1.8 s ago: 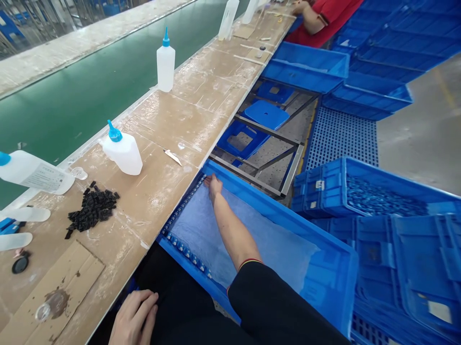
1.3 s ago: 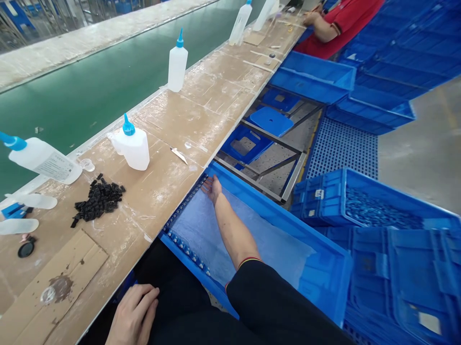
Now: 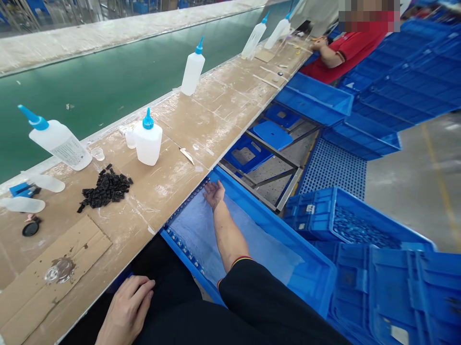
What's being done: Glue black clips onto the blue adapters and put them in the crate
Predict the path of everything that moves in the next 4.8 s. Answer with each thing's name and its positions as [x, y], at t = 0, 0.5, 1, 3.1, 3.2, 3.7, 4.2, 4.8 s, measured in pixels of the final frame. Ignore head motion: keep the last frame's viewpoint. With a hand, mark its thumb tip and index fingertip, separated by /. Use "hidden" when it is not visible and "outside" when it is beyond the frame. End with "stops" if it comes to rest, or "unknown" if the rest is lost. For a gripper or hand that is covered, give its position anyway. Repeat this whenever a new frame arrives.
small black clip: hidden hidden hidden [123, 211] [115, 224] outside outside [58, 285]
left hand: [149, 291]/[156, 284] [148, 292]/[155, 287] [144, 295]/[153, 288] outside outside outside outside outside
right hand: [215, 179]/[210, 180] [209, 180]/[205, 182] [207, 184]/[201, 188] [121, 215]/[124, 211] [110, 230]/[116, 224] outside outside [71, 279]/[58, 292]

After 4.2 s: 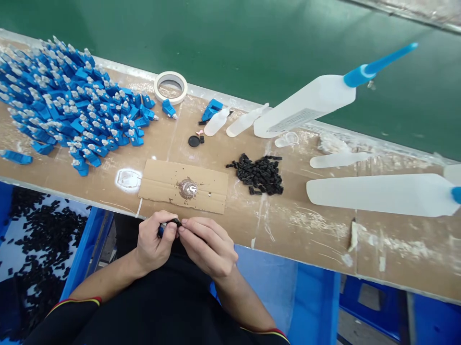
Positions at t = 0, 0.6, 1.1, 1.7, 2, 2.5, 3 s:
blue adapter with white tip: [163, 229] [143, 212] [149, 212] [183, 210] [184, 215] [181, 221] [189, 232]
small black clip: [176, 222] [195, 191] [193, 191] [219, 197] [196, 218] [190, 225] hidden
left hand: [175, 224]/[180, 220] [148, 212]/[143, 199] [158, 213]/[145, 201] [183, 218]/[191, 203] [186, 225]/[196, 209] [187, 230]/[196, 218] [189, 244]/[198, 237]
right hand: [180, 233]/[176, 230] [203, 198]/[195, 197] [201, 197]/[194, 197] [217, 203]/[222, 200] [200, 219]/[195, 223] [193, 232]/[185, 232] [189, 241]/[200, 221]

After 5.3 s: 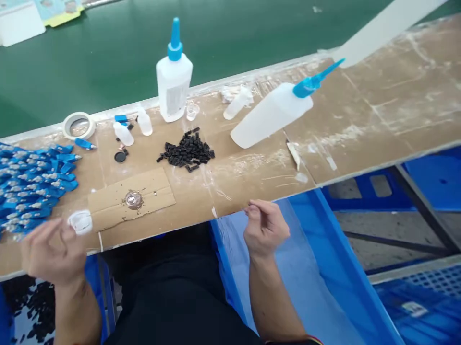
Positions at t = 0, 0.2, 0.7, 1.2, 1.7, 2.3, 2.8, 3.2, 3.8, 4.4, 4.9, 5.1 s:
blue adapter with white tip: hidden hidden [30, 243] [30, 266] [117, 260] [104, 251] [100, 242] [115, 232] [114, 233] [118, 245] [170, 255] [199, 259]
small black clip: hidden hidden [199, 175] [168, 200] [150, 206] [131, 213] [131, 208] [140, 205] [122, 234] hidden hidden hidden
left hand: [72, 224]/[54, 215] [73, 218]/[50, 208] [41, 235]/[23, 230] [21, 267]/[9, 267] [128, 255]/[133, 252] [115, 252]/[111, 226] [90, 247]/[105, 236] [107, 234]/[122, 224] [107, 236]/[127, 226] [121, 258]/[121, 248] [167, 258]/[169, 265] [194, 266]/[201, 259]
right hand: [246, 206]/[243, 202] [203, 177]/[197, 172] [197, 177]/[198, 175] [168, 201]/[167, 198] [132, 254]/[121, 261] [138, 215]/[130, 221] [138, 208]/[131, 213] [142, 208]/[141, 207] [129, 231]/[118, 240] [120, 248]/[124, 247] [170, 255]/[174, 255] [206, 252]/[207, 256]

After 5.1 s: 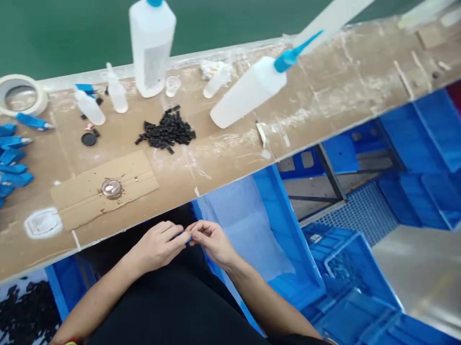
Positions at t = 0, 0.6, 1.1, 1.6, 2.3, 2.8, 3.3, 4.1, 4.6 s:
blue adapter with white tip: hidden hidden hidden outside [98, 252] [92, 255] [57, 271] [89, 238] [100, 236]
small black clip: hidden hidden hidden [161, 169] [134, 191] [111, 209] [110, 198] [129, 188] [106, 235]
left hand: [184, 245]/[189, 238] [164, 241]/[161, 250] [23, 215]/outside outside [106, 233]/[113, 241] [95, 239]/[90, 230] [44, 250]/[54, 244] [104, 238]/[88, 234] [111, 238]/[92, 221]
right hand: [193, 230]/[194, 233] [210, 189]/[207, 194] [186, 163]/[184, 162] [161, 172]/[162, 163] [119, 244]/[99, 257] [120, 212]/[110, 220] [118, 199]/[115, 204] [129, 199]/[136, 192] [115, 231]/[104, 242]

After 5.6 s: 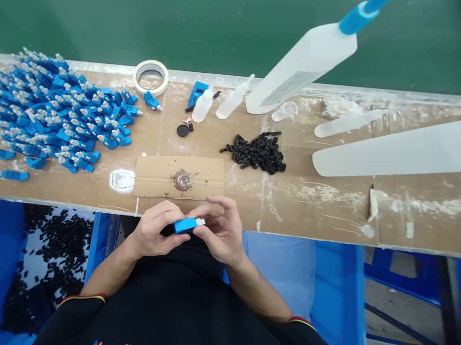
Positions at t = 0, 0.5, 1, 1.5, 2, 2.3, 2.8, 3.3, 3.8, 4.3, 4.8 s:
blue adapter with white tip: [187, 224] [208, 238] [278, 240] [254, 224] hidden hidden hidden hidden hidden hidden hidden
blue adapter with white tip: hidden hidden hidden hidden hidden [89, 159] [74, 192] [162, 228] [147, 212] [146, 213] [155, 217]
small black clip: hidden hidden hidden hidden hidden hidden [251, 181] [220, 185] [189, 190] [189, 183] [193, 184]
left hand: [190, 236]/[189, 222] [205, 239]/[208, 238] [224, 249]/[240, 232] [209, 235]/[213, 231] [115, 188]/[111, 180] [103, 163]/[95, 150] [73, 187]/[60, 179] [178, 224]/[181, 232] [157, 213]/[152, 197] [151, 211]/[146, 208] [144, 205]/[168, 205]
right hand: [193, 229]/[203, 206] [221, 243]/[212, 235] [278, 241]/[274, 244] [263, 218]/[258, 221] [322, 228]/[313, 223] [253, 169]/[243, 165] [250, 181]/[251, 177] [183, 227]/[173, 232] [194, 195]/[187, 197] [194, 188]/[188, 190] [198, 188]/[194, 190]

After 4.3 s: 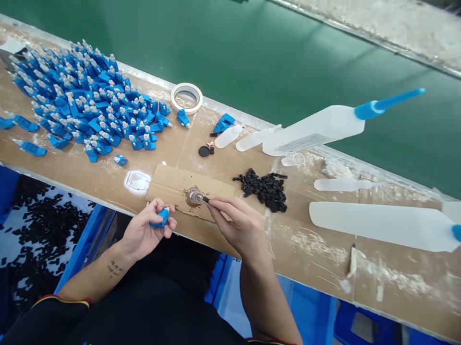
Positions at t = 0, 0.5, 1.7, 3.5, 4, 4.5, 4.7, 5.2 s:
blue adapter with white tip: [161, 218] [170, 223] [191, 236] hidden hidden hidden hidden hidden
small black clip: [206, 199] [210, 201] [199, 244] hidden hidden hidden hidden hidden
blue adapter with white tip: hidden hidden hidden hidden [86, 159] [129, 204] [163, 223] [195, 235]
small black clip: hidden hidden hidden hidden hidden hidden [249, 190] [215, 243]
left hand: [168, 217]/[160, 212] [165, 209]/[182, 215] [195, 247]/[193, 232] [136, 176]/[133, 164] [98, 157]/[82, 145] [139, 204]/[134, 197] [176, 224]/[176, 224] [219, 243]/[205, 247]
right hand: [210, 205]/[204, 205] [214, 206]/[211, 208] [200, 245]/[199, 233] [303, 289]/[280, 279] unknown

